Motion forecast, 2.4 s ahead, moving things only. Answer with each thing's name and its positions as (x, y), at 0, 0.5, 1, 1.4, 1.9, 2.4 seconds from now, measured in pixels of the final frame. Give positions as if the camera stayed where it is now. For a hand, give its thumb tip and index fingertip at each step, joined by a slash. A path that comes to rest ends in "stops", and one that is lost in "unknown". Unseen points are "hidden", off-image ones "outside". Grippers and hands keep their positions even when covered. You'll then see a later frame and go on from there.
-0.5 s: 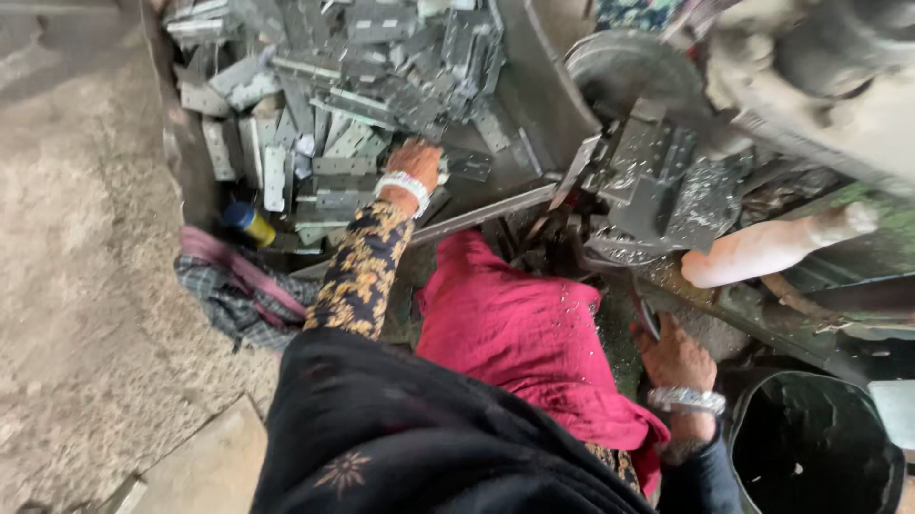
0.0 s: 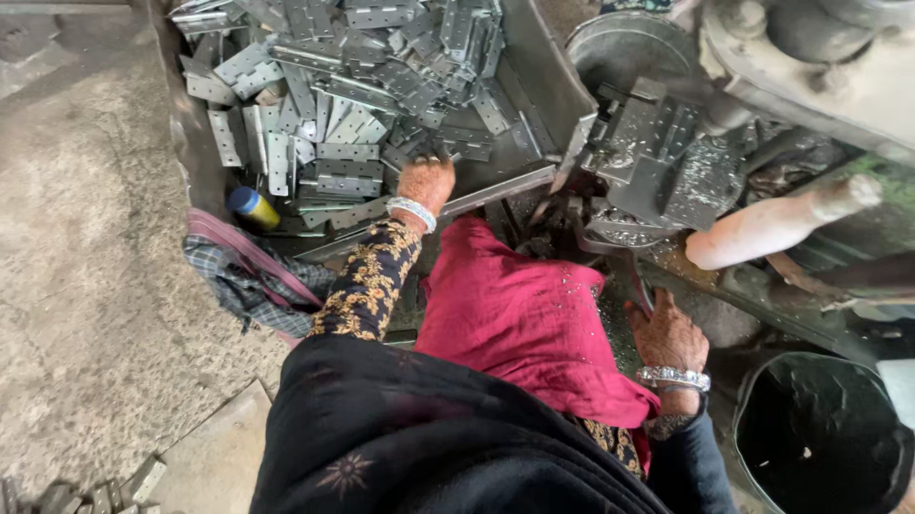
steel butt hinge: (422, 148) (647, 163) (675, 132) (675, 135) (678, 139) (681, 140)
metal press lever handle: (639, 291) (635, 291) (634, 305) (638, 315) (629, 307) (634, 303)
left hand: (446, 164)/(445, 151) (632, 173)/(644, 152) (649, 199)/(640, 185) (653, 197)/(648, 188) (661, 183)/(661, 163) (661, 173)/(664, 152)
right hand: (628, 306)/(658, 297) (622, 312)/(650, 302) (627, 317)/(647, 321) stops

